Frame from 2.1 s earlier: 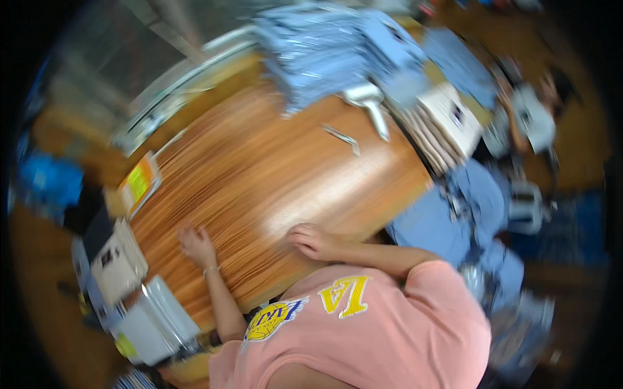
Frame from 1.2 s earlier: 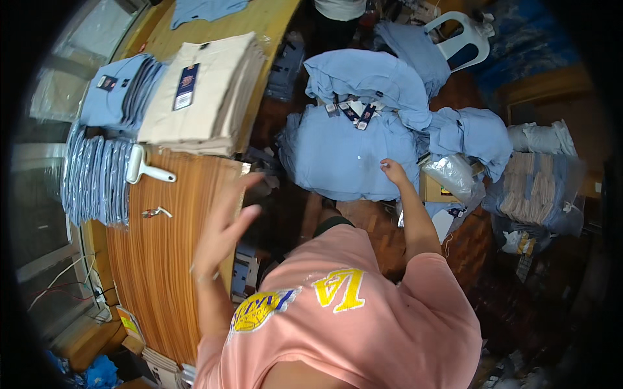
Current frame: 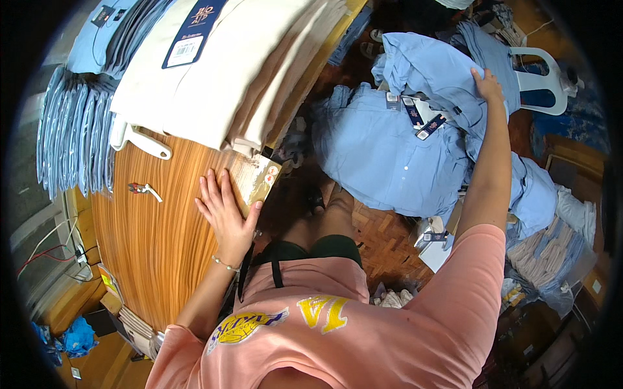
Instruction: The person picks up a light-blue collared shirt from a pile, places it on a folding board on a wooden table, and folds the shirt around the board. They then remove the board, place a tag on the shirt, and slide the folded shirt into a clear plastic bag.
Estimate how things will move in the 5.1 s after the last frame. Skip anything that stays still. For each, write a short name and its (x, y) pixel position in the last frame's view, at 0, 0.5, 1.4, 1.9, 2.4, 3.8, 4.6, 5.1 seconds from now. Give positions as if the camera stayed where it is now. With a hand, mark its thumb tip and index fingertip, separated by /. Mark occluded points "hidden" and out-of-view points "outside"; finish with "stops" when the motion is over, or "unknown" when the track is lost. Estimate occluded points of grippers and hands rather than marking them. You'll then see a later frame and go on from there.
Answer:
light-blue collared shirt: (394, 156) (394, 156) (394, 156) (394, 156) (380, 191) (366, 277) (106, 346) (134, 309)
right hand: (470, 69)/(484, 68) (450, 92)/(466, 90) (506, 87)/(515, 88) (428, 176)/(427, 167) (419, 194)/(421, 184) (444, 274)/(446, 264) unknown

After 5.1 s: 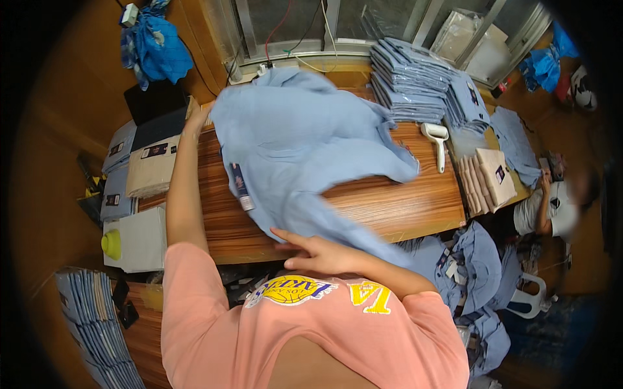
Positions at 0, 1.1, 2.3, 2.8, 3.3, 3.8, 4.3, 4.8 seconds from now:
light-blue collared shirt: (302, 146) (313, 178) (317, 165) (316, 154) (299, 168) stops
beige cardboard folding board: hidden hidden hidden hidden hidden hidden (293, 160) (317, 185)
left hand: (228, 99)/(219, 92) (234, 226)/(232, 221) (253, 145)/(243, 134) (252, 222)/(241, 209) (203, 225)/(187, 219) (168, 245)/(165, 243) (229, 191)/(234, 187) (234, 187)/(215, 176)
right hand: (294, 252)/(286, 222) (403, 213)/(411, 204) (363, 132)/(367, 118) (392, 191)/(398, 171) (410, 205)/(417, 190) (401, 194)/(403, 180) (336, 161)/(340, 145) (338, 168)/(337, 156)

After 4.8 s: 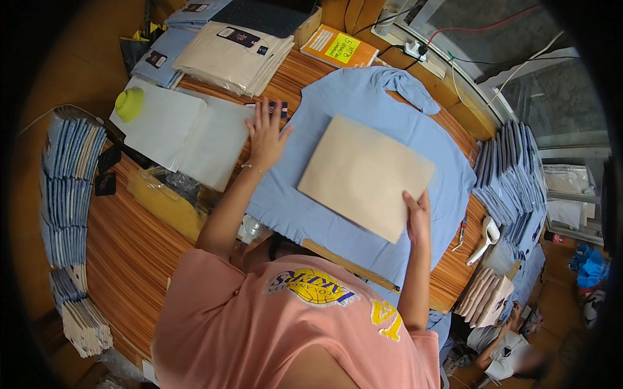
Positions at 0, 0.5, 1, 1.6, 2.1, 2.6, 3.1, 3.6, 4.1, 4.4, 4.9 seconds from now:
light-blue collared shirt: (375, 180) (375, 180) (375, 180) (375, 180) (379, 183) (407, 185) (411, 171) (404, 183) (372, 191) (368, 178) (367, 188)
beige cardboard folding board: (366, 178) (328, 150) (329, 153) (357, 177) stops
left hand: (290, 128)/(277, 103) (314, 189)/(317, 163) (317, 188)/(316, 165) (297, 223)/(297, 216) (284, 227)/(288, 220) (294, 137)/(300, 124) (359, 159)/(358, 152) (347, 170)/(354, 161) (301, 135)/(298, 123) (301, 149)/(292, 129) (300, 150)/(294, 137)
right hand: (405, 192)/(410, 178) (370, 166)/(380, 158) (366, 170)/(376, 155) (398, 216)/(410, 204) (408, 282)/(415, 279) (459, 253)/(459, 246) (455, 231)/(456, 225) (410, 241)/(428, 232) (366, 130)/(366, 120) (311, 83)/(321, 82) (409, 109)/(401, 98)

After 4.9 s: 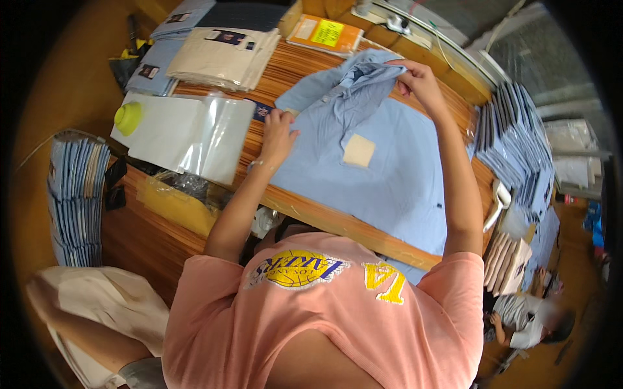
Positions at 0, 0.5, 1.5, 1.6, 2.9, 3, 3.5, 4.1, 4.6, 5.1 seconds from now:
light-blue collared shirt: (365, 160) (380, 168) (390, 173) (389, 174) (379, 160) (376, 157) (395, 190) (386, 194) stops
small thread snips: (471, 194) (471, 194) (437, 195) (419, 199) (486, 208) stops
left hand: (296, 137)/(288, 126) (274, 156)/(282, 156) (375, 202)/(370, 200) (375, 201)/(371, 199) (324, 76)/(315, 61) (335, 71)/(323, 56) (289, 149)/(284, 136) (322, 194)/(326, 179) stops
right hand: (392, 78)/(382, 69) (405, 211)/(403, 203) (435, 195)/(438, 194) (416, 202)/(420, 200) (464, 153)/(468, 146) (459, 143)/(459, 133) (465, 223)/(466, 215) (454, 221)/(452, 217) (458, 192)/(459, 195) (463, 193)/(468, 194)

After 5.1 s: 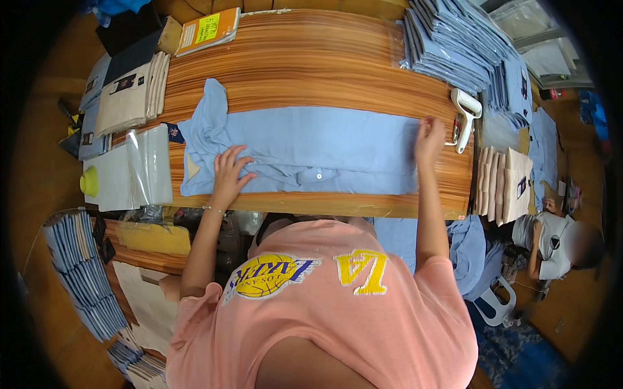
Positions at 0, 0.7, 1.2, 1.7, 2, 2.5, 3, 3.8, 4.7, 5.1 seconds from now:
light-blue collared shirt: (304, 152) (275, 151) (256, 159) (282, 153) (279, 151) (295, 152) (304, 151) (289, 153) (277, 155) (298, 167)
beige cardboard folding board: (191, 168) (191, 168) (191, 168) (191, 168) (191, 168) (191, 168) (191, 168) (191, 168) (191, 168) (244, 136)
left hand: (255, 175)/(250, 161) (258, 179)/(252, 171) (224, 120)/(237, 134) (224, 152)/(220, 140) (209, 140)/(207, 128) (308, 153)/(312, 137) (351, 147)/(347, 126) (358, 146)/(366, 136) (366, 195)/(357, 166) (323, 206)/(338, 196)
right hand: (420, 120)/(428, 120) (226, 84)/(220, 76) (238, 234)/(231, 219) (343, 152)/(346, 151) (363, 141)/(367, 139) (411, 157)/(426, 150) (400, 154)/(406, 140) (373, 161)/(376, 156) (375, 132)/(354, 128) (391, 157)/(374, 158)

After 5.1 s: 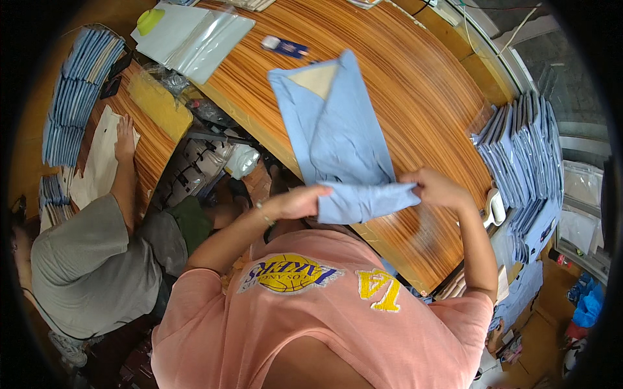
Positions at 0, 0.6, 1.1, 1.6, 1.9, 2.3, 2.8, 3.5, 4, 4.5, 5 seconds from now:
light-blue collared shirt: (336, 141) (346, 137) (346, 130) (347, 131) (347, 131) (348, 130) (347, 128) (344, 124) stops
beige cardboard folding board: (315, 79) (341, 85) (340, 77) (340, 77) hidden hidden hidden hidden hidden hidden hidden
small thread snips: (474, 219) (474, 219) (474, 219) (474, 219) (474, 219) (474, 219) (474, 219) (474, 219) (474, 219) (474, 219) (460, 200)
left hand: (330, 189)/(347, 193) (296, 109)/(302, 97) (298, 84)/(298, 83) (302, 87)/(303, 87) (296, 81)/(299, 86) (305, 78)/(305, 86) (307, 75)/(294, 79) (305, 79)/(299, 61) (347, 108)/(349, 104) (339, 113)/(338, 110) (340, 107)/(337, 107)
right hand: (416, 196)/(401, 186) (381, 105)/(385, 110) (384, 81)/(381, 89) (384, 82)/(381, 88) (383, 84)/(380, 85) (380, 84)/(379, 81) (378, 84)/(379, 80) (377, 83)/(392, 74) (373, 79)/(388, 70) (457, 202)/(469, 205) (456, 202)/(464, 202)

